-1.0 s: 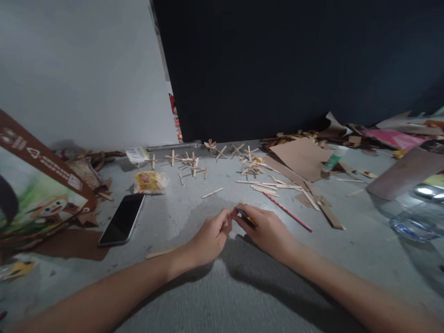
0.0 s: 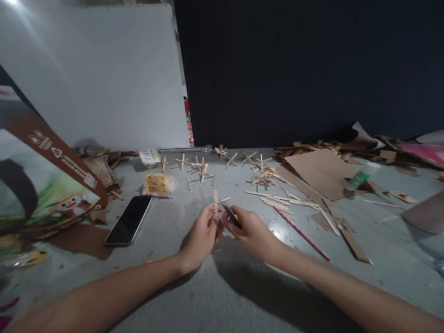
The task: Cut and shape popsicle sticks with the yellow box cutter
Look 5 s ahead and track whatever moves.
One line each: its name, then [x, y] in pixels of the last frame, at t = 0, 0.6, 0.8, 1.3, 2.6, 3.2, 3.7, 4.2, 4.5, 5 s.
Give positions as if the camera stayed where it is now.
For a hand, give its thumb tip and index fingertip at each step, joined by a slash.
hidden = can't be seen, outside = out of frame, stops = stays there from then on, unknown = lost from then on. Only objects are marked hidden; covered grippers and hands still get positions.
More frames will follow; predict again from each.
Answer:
yellow and black box cutter: [236, 221] [248, 251] [248, 251] [253, 258] [257, 262] [268, 261] [270, 264] [257, 260] [255, 259] [244, 265]
wooden popsicle stick: [216, 208] [220, 211] [221, 211] [224, 216] [225, 217] [227, 221] [228, 222] [225, 214] stops
left hand: [224, 210]/[223, 216] [227, 216]/[222, 220] [229, 218]/[222, 222] [227, 223]/[227, 223] [230, 227]/[229, 212] [232, 231]/[232, 216] [234, 232]/[234, 216] [231, 217]/[229, 224] [230, 214]/[229, 228] [228, 213]/[225, 230]
right hand: [222, 219]/[228, 226] [225, 218]/[229, 234] [225, 220]/[230, 235] [228, 227]/[231, 238] [235, 238]/[233, 245] [236, 236]/[234, 244] [239, 245]/[235, 247] [226, 219]/[232, 235] [227, 219]/[227, 237] [221, 222]/[217, 236]

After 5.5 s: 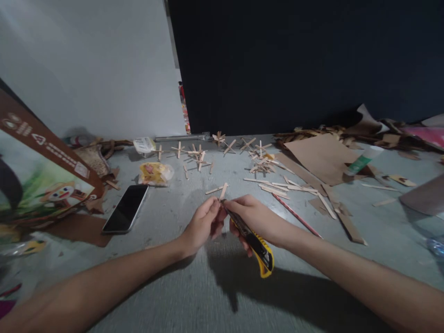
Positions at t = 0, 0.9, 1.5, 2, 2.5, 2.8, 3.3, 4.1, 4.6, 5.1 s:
yellow and black box cutter: [252, 241] [244, 247] [241, 247] [250, 242] [257, 239] [249, 241] [248, 242] [242, 242] stops
right hand: [221, 204]/[220, 221] [217, 209]/[218, 226] [215, 210]/[216, 226] [221, 209]/[223, 225] [224, 208]/[225, 223] [218, 208]/[223, 224] [219, 209]/[221, 224] [214, 205]/[220, 219] [216, 203]/[221, 222] [218, 202]/[222, 222]

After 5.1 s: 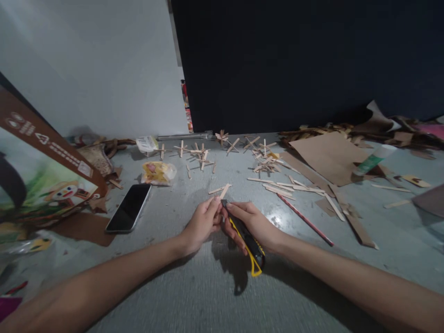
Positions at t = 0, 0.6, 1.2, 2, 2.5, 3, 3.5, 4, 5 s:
right hand: [222, 203]/[226, 223] [223, 202]/[226, 220] [223, 203]/[227, 222] [219, 204]/[225, 221] [222, 203]/[227, 222] [221, 204]/[227, 221] [222, 206]/[230, 224] [226, 208]/[232, 222] [230, 211]/[234, 221]

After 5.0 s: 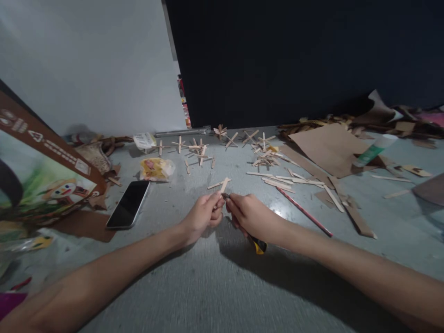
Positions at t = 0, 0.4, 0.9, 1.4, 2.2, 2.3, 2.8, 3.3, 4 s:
yellow and black box cutter: [246, 228] [250, 221] [247, 197] [247, 201] [243, 201] [243, 201] [239, 204] [229, 216] [248, 198]
left hand: [225, 189]/[218, 207] [226, 190]/[223, 205] [226, 194]/[225, 205] [230, 197]/[224, 210] [232, 214]/[224, 213] [232, 215]/[224, 213] [230, 208]/[227, 207] [227, 199]/[225, 197] [227, 196]/[222, 199]
right hand: [228, 205]/[232, 215] [229, 193]/[233, 207] [230, 192]/[230, 195] [227, 197]/[228, 201] [232, 198]/[230, 201] [232, 198]/[231, 201] [228, 199]/[230, 203] [223, 209]/[222, 210] [226, 193]/[231, 194]

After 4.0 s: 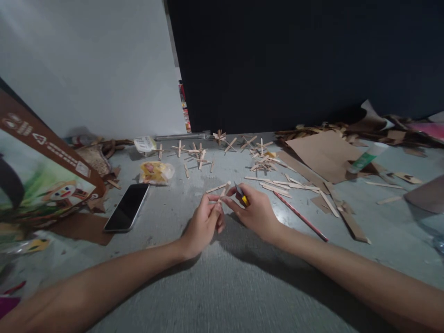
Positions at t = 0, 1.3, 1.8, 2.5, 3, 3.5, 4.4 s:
yellow and black box cutter: [246, 203] [239, 202] [238, 212] [239, 212] [240, 214] [246, 222] [245, 230]
left hand: [226, 200]/[221, 203] [222, 196]/[220, 203] [227, 204]/[223, 199] [224, 206]/[224, 204] [221, 208]/[225, 209] [222, 201]/[221, 204] [219, 193]/[213, 211]
right hand: [225, 197]/[230, 198] [226, 196]/[228, 196] [226, 207]/[219, 210] [228, 209]/[223, 213] [232, 213]/[225, 215] [226, 204]/[230, 217] [219, 203]/[226, 215]

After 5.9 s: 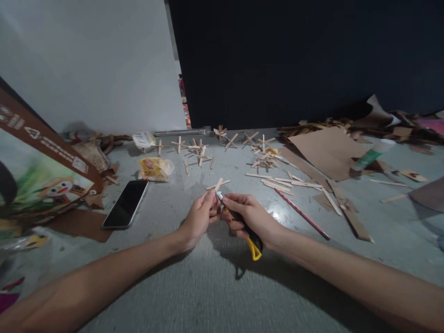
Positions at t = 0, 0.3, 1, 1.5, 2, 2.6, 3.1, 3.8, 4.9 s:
left hand: [219, 187]/[218, 200] [219, 186]/[219, 200] [219, 187]/[218, 201] [218, 188]/[215, 203] [221, 190]/[219, 204] [221, 196]/[218, 209] [221, 194]/[219, 207] [221, 194]/[219, 206] [224, 197]/[221, 211]
right hand: [217, 198]/[223, 207] [218, 200]/[223, 206] [218, 198]/[223, 205] [216, 199]/[221, 208] [221, 201]/[226, 213] [223, 201]/[228, 212] [215, 199]/[223, 207] [219, 198]/[227, 205] [230, 205]/[235, 207]

